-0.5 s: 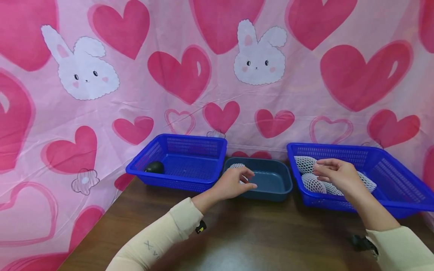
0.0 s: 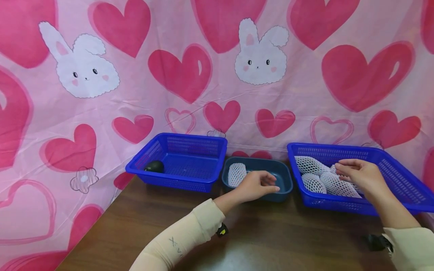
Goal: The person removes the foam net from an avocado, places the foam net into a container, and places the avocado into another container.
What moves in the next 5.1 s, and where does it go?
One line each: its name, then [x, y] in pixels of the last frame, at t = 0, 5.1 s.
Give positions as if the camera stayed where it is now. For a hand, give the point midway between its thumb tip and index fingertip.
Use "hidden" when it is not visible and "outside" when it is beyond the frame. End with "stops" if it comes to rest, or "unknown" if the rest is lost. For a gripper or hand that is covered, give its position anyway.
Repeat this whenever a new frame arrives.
left hand: [279, 187] [304, 187]

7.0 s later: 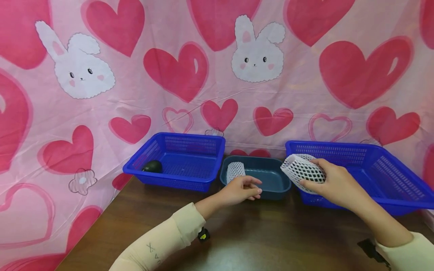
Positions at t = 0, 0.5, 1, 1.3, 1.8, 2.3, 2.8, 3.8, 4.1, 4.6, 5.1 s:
dark green avocado: [309, 173] [287, 188] [276, 199] [267, 207] [260, 211] [256, 213] stops
white foam net: [304, 172] [283, 188] [272, 198] [264, 207] [257, 211] [252, 213] [253, 214] [257, 214] stops
left hand: [263, 190] [250, 193] [241, 197] [239, 202] [238, 208] [238, 212] [239, 212] [245, 212] [247, 213] [246, 218] [246, 217]
right hand: [306, 173] [284, 188] [273, 200] [265, 207] [258, 213] [253, 215] [255, 215] [261, 219] stops

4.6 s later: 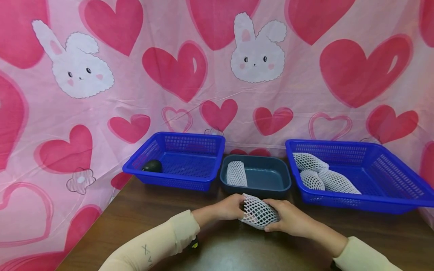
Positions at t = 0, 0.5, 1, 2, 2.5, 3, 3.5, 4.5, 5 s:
dark green avocado: [258, 213] [257, 213] [255, 212] [252, 212] [248, 210] [239, 207] [232, 199] [224, 199] [224, 201]
white foam net: [259, 213] [259, 213] [258, 213] [257, 214] [258, 215] [263, 214] [270, 207] [258, 168] [253, 168]
left hand: [247, 217] [246, 217] [248, 215] [249, 214] [249, 212] [243, 208] [232, 199] [224, 198] [224, 201]
right hand: [261, 218] [262, 218] [265, 217] [260, 217] [262, 218] [267, 214] [274, 204] [264, 167] [257, 170]

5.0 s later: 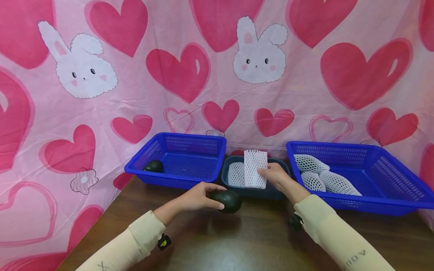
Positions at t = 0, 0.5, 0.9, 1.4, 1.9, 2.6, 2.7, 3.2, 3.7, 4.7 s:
dark green avocado: [226, 201] [226, 201] [225, 201] [226, 200] [225, 200] [223, 196] [222, 193] [212, 173] [195, 154] [175, 157]
left hand: [226, 201] [226, 201] [226, 201] [225, 200] [225, 200] [223, 195] [222, 193] [211, 172] [194, 153] [173, 158]
right hand: [259, 171] [257, 177] [259, 179] [260, 181] [261, 179] [263, 175] [262, 175] [250, 166] [230, 167] [213, 175]

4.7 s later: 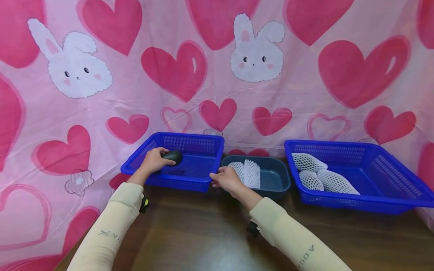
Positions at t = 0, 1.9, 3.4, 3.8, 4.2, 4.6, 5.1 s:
dark green avocado: [172, 157] hidden hidden hidden [161, 171] stops
right hand: [210, 175] [210, 176] [235, 174] [247, 173] [265, 173] [282, 173] [307, 169]

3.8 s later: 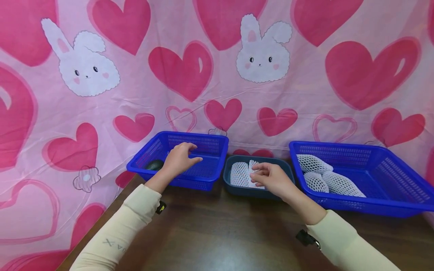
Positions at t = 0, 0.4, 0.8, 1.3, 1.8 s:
left hand: [199, 154] [216, 161] [237, 170] [257, 179] [279, 189]
right hand: [252, 173] [270, 174] [287, 174] [312, 170] [331, 170]

